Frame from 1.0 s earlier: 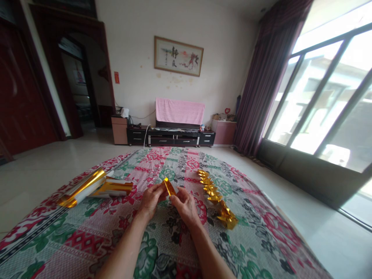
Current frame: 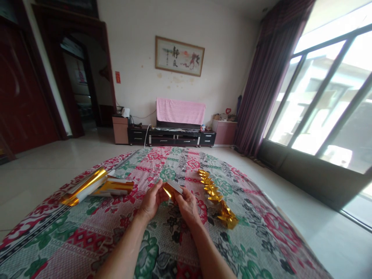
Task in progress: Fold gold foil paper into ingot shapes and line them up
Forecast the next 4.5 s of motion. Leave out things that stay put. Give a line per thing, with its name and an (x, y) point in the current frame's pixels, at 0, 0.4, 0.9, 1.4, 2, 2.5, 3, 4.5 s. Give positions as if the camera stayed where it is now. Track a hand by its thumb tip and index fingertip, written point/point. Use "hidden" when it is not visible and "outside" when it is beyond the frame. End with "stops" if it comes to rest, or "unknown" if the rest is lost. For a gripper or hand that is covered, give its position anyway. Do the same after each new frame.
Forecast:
left hand: (162, 182)/(169, 183) (164, 184)/(167, 183) (167, 190)/(169, 184) (169, 190)/(171, 184) (169, 192)/(172, 185) (174, 195)/(176, 194) (174, 196)/(177, 194) (169, 188)/(170, 190)
right hand: (177, 194)/(173, 191) (179, 193)/(175, 190) (179, 190)/(174, 191) (180, 192)/(175, 188) (185, 190)/(181, 186) (184, 190)/(179, 186) (181, 192)/(178, 187) (182, 193)/(178, 188)

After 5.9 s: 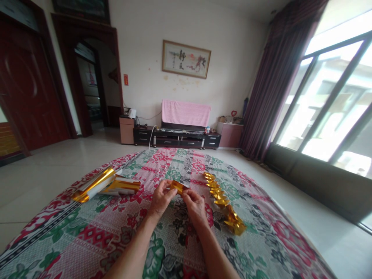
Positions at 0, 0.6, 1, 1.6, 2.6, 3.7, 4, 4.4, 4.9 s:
gold foil paper sheet with white back: (178, 188) (174, 190) (176, 195) (180, 194) (182, 194) stops
left hand: (176, 189)/(173, 182) (171, 186)/(167, 177) (175, 190)/(172, 177) (179, 193)/(176, 179) (179, 193)/(180, 188) (179, 190)/(181, 189) (178, 189)/(181, 189) (180, 191)/(182, 190) (181, 191)/(181, 193)
right hand: (184, 194)/(182, 195) (179, 198)/(176, 202) (184, 194)/(185, 186) (184, 196)/(181, 190) (185, 195)/(182, 195) stops

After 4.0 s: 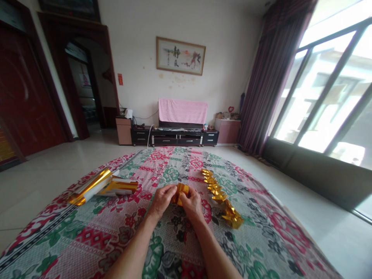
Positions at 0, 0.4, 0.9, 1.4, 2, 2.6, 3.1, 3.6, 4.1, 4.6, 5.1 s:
gold foil paper sheet with white back: (181, 192) (182, 193) (181, 192) (181, 192) (181, 191) (181, 197) stops
left hand: (176, 187)/(179, 186) (178, 188)/(180, 188) (178, 189)/(179, 191) (178, 188)/(178, 192) (178, 189)/(178, 193) (180, 190)/(178, 196) (181, 192)/(180, 196) (181, 197)/(182, 201) stops
right hand: (183, 194)/(180, 192) (182, 193)/(180, 193) (181, 193)/(180, 193) (180, 192)/(179, 193) (181, 193)/(178, 193) (183, 189)/(180, 191) (185, 189)/(182, 193) stops

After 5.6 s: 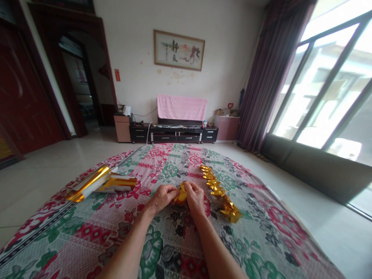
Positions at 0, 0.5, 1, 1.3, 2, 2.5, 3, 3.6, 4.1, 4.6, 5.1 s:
right hand: (186, 183)/(184, 188) (186, 182)/(183, 187) (183, 184)/(182, 184) (182, 183)/(182, 183) (183, 184)/(182, 184) (183, 184)/(182, 184) (185, 183)/(184, 182) (185, 184)/(184, 184) (185, 183)/(185, 182) (186, 183)/(185, 183) (182, 186)/(186, 176)

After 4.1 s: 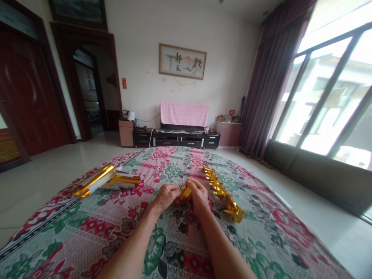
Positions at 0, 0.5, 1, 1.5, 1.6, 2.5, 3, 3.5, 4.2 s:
left hand: (182, 191)/(182, 198) (181, 191)/(183, 197) (180, 191)/(181, 198) (180, 192)/(182, 198) (180, 192)/(182, 198) (181, 191)/(182, 197) (182, 193)/(184, 196) (183, 189)/(182, 196) (177, 195)/(184, 191)

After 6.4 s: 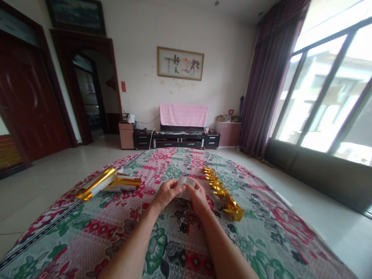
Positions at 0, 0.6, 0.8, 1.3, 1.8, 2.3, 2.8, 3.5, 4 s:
gold foil paper sheet with white back: (185, 187) (183, 188) (184, 187) (182, 188) (180, 189) (179, 189) (178, 194) (184, 197) (183, 193)
left hand: (183, 186)/(183, 186) (181, 189)/(181, 184) (181, 185)/(180, 183) (181, 187)/(181, 186) (179, 191)/(179, 182) (178, 193)/(177, 179) (175, 189)/(176, 185) (179, 196)/(182, 195) (179, 197)/(182, 198)
right hand: (186, 184)/(185, 179) (184, 185)/(185, 179) (187, 183)/(188, 177) (182, 185)/(184, 180) (184, 188)/(185, 180) (185, 194)/(178, 190) (184, 193)/(178, 191) (192, 188)/(192, 185) (189, 189)/(186, 184)

